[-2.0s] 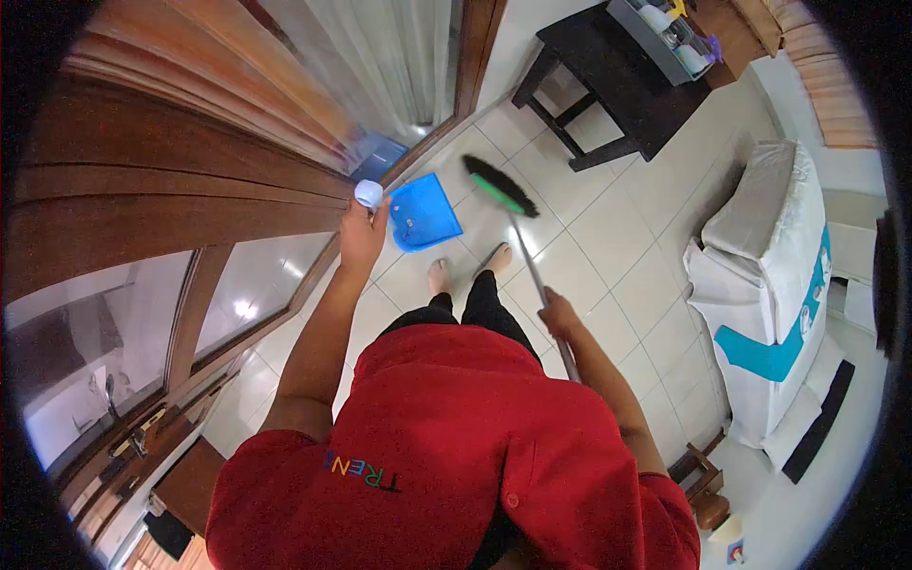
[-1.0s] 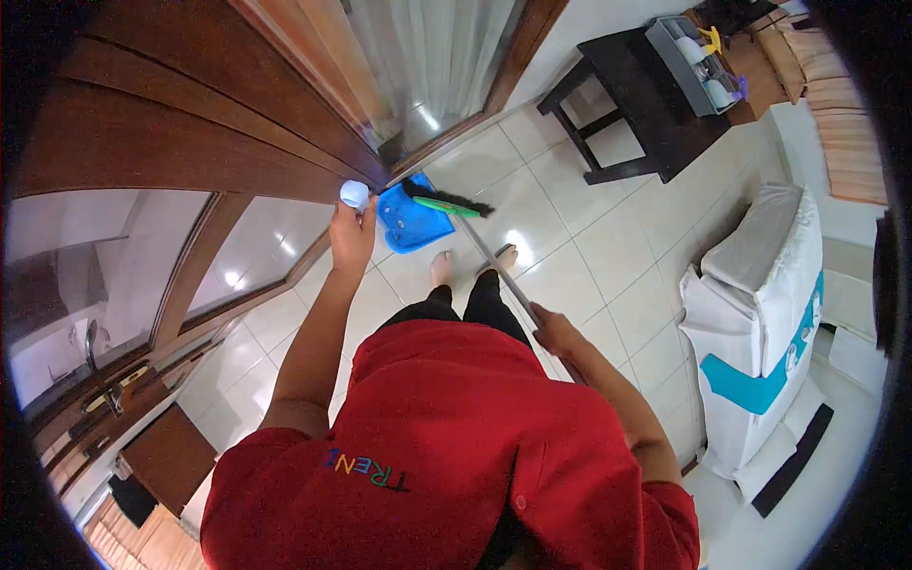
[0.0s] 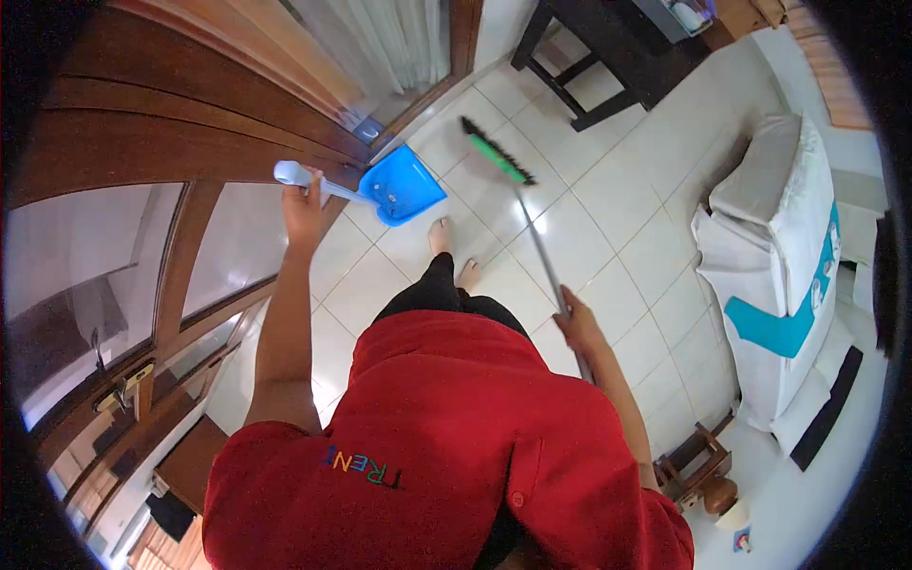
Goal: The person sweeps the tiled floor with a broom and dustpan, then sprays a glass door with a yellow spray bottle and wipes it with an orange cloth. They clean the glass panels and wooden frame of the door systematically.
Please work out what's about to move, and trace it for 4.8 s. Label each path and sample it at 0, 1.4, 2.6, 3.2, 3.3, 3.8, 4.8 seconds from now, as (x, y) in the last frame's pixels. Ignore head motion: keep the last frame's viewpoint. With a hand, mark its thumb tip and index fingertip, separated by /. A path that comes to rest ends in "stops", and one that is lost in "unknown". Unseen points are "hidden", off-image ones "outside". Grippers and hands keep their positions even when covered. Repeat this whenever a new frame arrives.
green broom with black bristles and grey handle: (500, 161) (533, 215) (382, 220) (406, 216) (392, 233) (380, 222) (497, 185)
blue long-handled dustpan: (400, 187) (379, 240) (320, 276) (316, 283) (317, 285) (302, 300) (377, 227)
left hand: (320, 173)/(314, 171) (310, 233)/(308, 227) (266, 279)/(263, 278) (268, 287)/(265, 286) (270, 287)/(266, 285) (251, 315)/(249, 315) (292, 234)/(291, 231)
right hand: (555, 316)/(564, 288) (548, 343)/(562, 318) (465, 320)/(457, 296) (469, 332)/(473, 302) (461, 340)/(462, 311) (471, 338)/(468, 304) (523, 337)/(539, 310)

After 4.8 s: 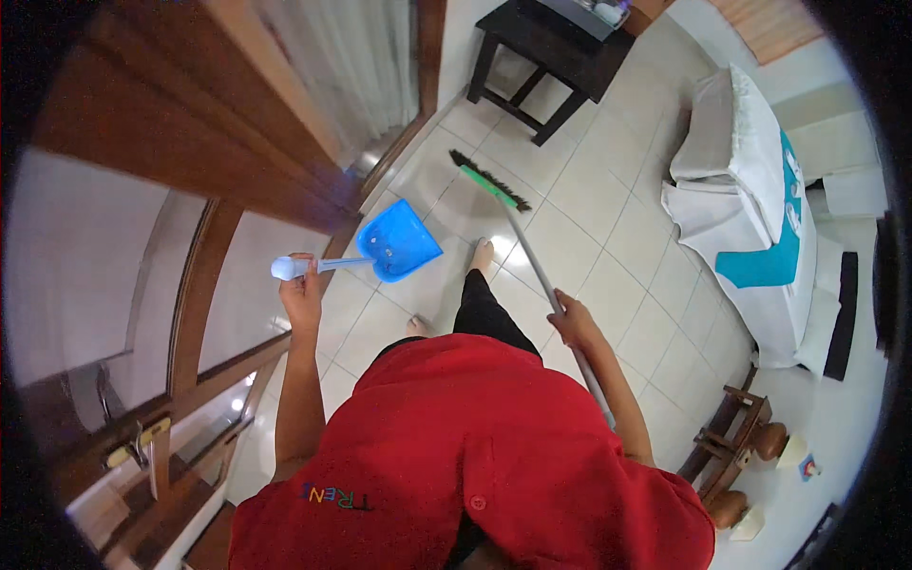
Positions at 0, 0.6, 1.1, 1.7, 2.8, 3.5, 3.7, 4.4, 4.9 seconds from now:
green broom with black bristles and grey handle: (492, 188) (549, 172) (511, 120) (499, 138) (525, 161) (481, 148) (479, 150) (502, 135) (512, 111)
blue long-handled dustpan: (396, 242) (461, 167) (464, 160) (458, 163) (442, 156) (449, 144) (445, 151) (466, 128) (477, 112)
left hand: (314, 263)/(311, 259) (422, 122)/(419, 121) (438, 104)/(434, 100) (438, 108)/(432, 106) (438, 75)/(440, 67) (442, 58)/(445, 54) (441, 63)/(441, 57) (471, 44)/(469, 33) (477, 21)/(472, 16)
right hand: (552, 317)/(558, 291) (581, 239)/(582, 231) (556, 186)/(552, 174) (569, 226)/(566, 211) (577, 199)/(573, 201) (509, 105)/(503, 110) (505, 91)/(501, 95) (552, 68)/(544, 75) (513, 26)/(510, 35)

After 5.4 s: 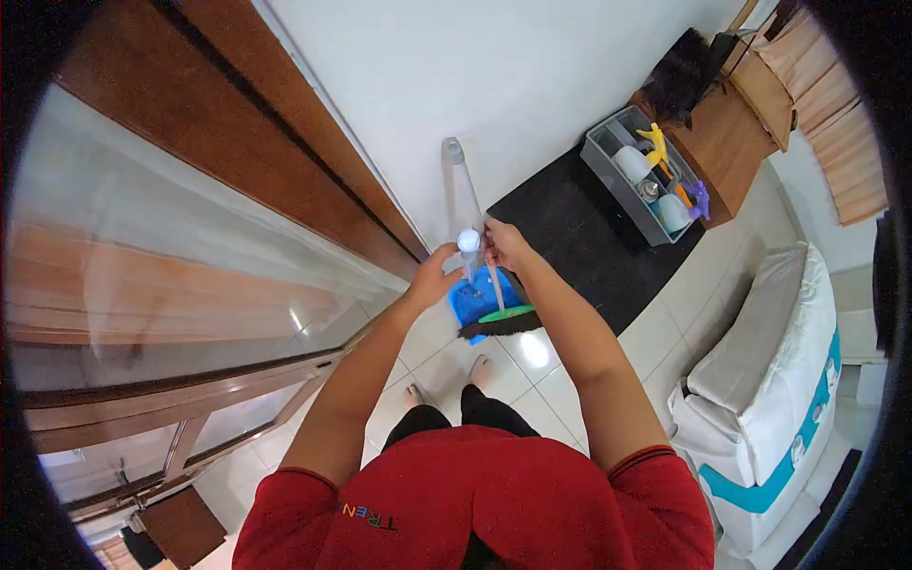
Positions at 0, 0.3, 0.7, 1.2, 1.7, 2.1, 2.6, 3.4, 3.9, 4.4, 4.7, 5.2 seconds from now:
spray bottle with yellow trigger: (637, 158) (637, 158) (637, 158) (637, 158) (637, 158) (627, 166) (666, 148) (374, 378) (327, 396) (347, 441) (341, 442) (326, 447)
orange cloth: (681, 192) (681, 192) (681, 192) (681, 192) (681, 192) (668, 175) (758, 195) (589, 320) (551, 412) (437, 186) (118, 55) hidden
left hand: (465, 270)/(460, 246) (456, 290)/(452, 263) (451, 298)/(450, 271) (511, 340)/(516, 321) (633, 196)/(625, 159) (636, 166)/(619, 134) (668, 144)/(658, 113) (338, 323)/(302, 299) (295, 346)/(260, 320) (312, 419)/(290, 390) (297, 427)/(278, 403) (280, 428)/(263, 412)
right hand: (486, 221)/(479, 233) (488, 218)/(481, 235) (502, 220)/(495, 236) (668, 272)/(666, 269) (681, 200)/(683, 194) (667, 193)/(671, 187) (750, 213)/(746, 203) (587, 306)/(565, 273) (545, 388)/(531, 350) (429, 169)/(439, 94) (170, 58)/(119, 18) unknown

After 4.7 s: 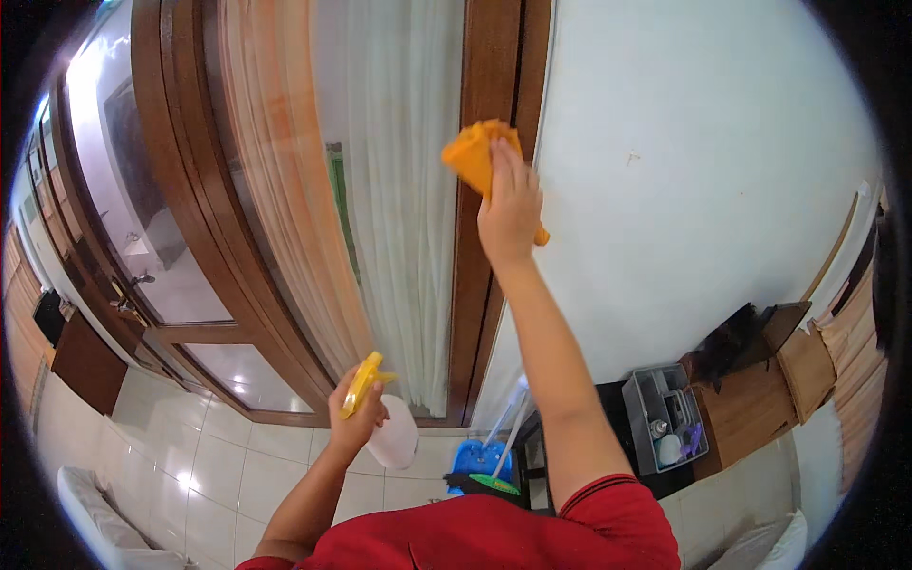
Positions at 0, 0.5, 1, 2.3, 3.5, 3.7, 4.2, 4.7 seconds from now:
spray bottle with yellow trigger: (383, 416) (354, 420) (352, 407) (332, 431) (299, 475) (301, 472) (297, 458) (240, 450)
orange cloth: (486, 162) (575, 146) outside (476, 235) (451, 409) (446, 393) (440, 318) (206, 181)
left hand: (375, 382)/(370, 365) (345, 382)/(337, 368) (343, 373)/(335, 359) (320, 404)/(309, 390) (284, 448)/(271, 438) (285, 444)/(273, 435) (288, 429)/(276, 418) (232, 422)/(226, 412)
right hand: (495, 187)/(499, 150) (551, 179)/(576, 143) (460, 4)/outside (466, 251)/(474, 220) (462, 401)/(470, 401) (463, 386)/(475, 385) (451, 309)/(473, 292) (216, 214)/(198, 190)

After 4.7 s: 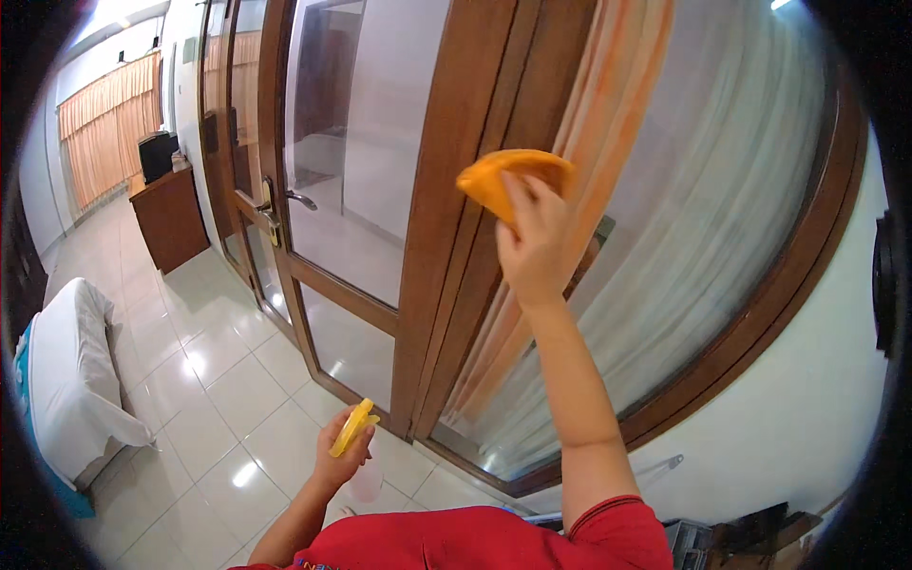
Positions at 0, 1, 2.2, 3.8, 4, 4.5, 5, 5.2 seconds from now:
spray bottle with yellow trigger: (359, 455) (292, 422) (277, 420) (289, 405) (282, 417) stops
orange cloth: (514, 181) (539, 12) (459, 85) (444, 361) (452, 323) (424, 347) (373, 308) (378, 314)
left hand: (372, 427)/(364, 409) (296, 394)/(293, 381) (285, 393)/(283, 379) (298, 388)/(295, 376) (291, 401)/(289, 392) (294, 402)/(290, 393) (289, 395)/(281, 386) (285, 400)/(276, 392)
right hand: (511, 225)/(511, 188) (508, 35)/outside (460, 90)/(432, 72) (435, 365)/(421, 355) (438, 341)/(425, 327) (414, 366)/(403, 355) (365, 321)/(356, 312) (366, 325)/(357, 316)

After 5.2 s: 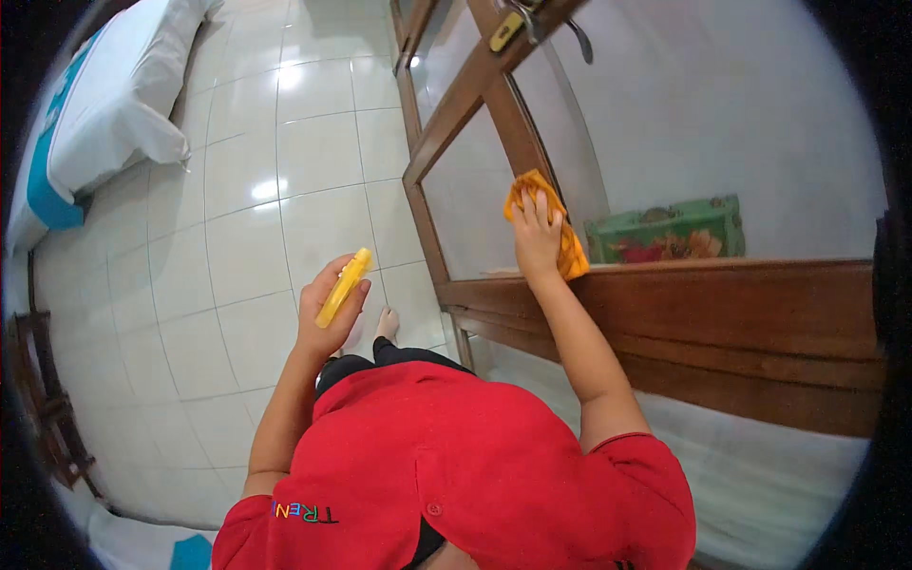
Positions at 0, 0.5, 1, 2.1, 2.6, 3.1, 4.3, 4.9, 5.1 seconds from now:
spray bottle with yellow trigger: (345, 301) (342, 304) (343, 301) (334, 312) (324, 327) (323, 343) (332, 319) (335, 346) (333, 355)
orange cloth: (544, 221) (528, 135) (527, 148) (520, 323) (515, 343) (497, 348) (522, 320) (585, 273) (588, 206)
left hand: (366, 283)/(359, 257) (358, 285)/(347, 262) (359, 284)/(352, 261) (353, 295)/(346, 275) (334, 319)/(325, 299) (324, 336)/(314, 322) (336, 311)/(327, 294) (349, 328)/(341, 304) (342, 340)/(331, 315)
right hand: (521, 219)/(520, 201) (506, 141)/(506, 124) (504, 149)/(503, 136) (506, 331)/(502, 318) (502, 353)/(499, 342) (486, 357)/(485, 351) (508, 336)/(506, 322) (565, 274)/(564, 257) (565, 212)/(565, 193)

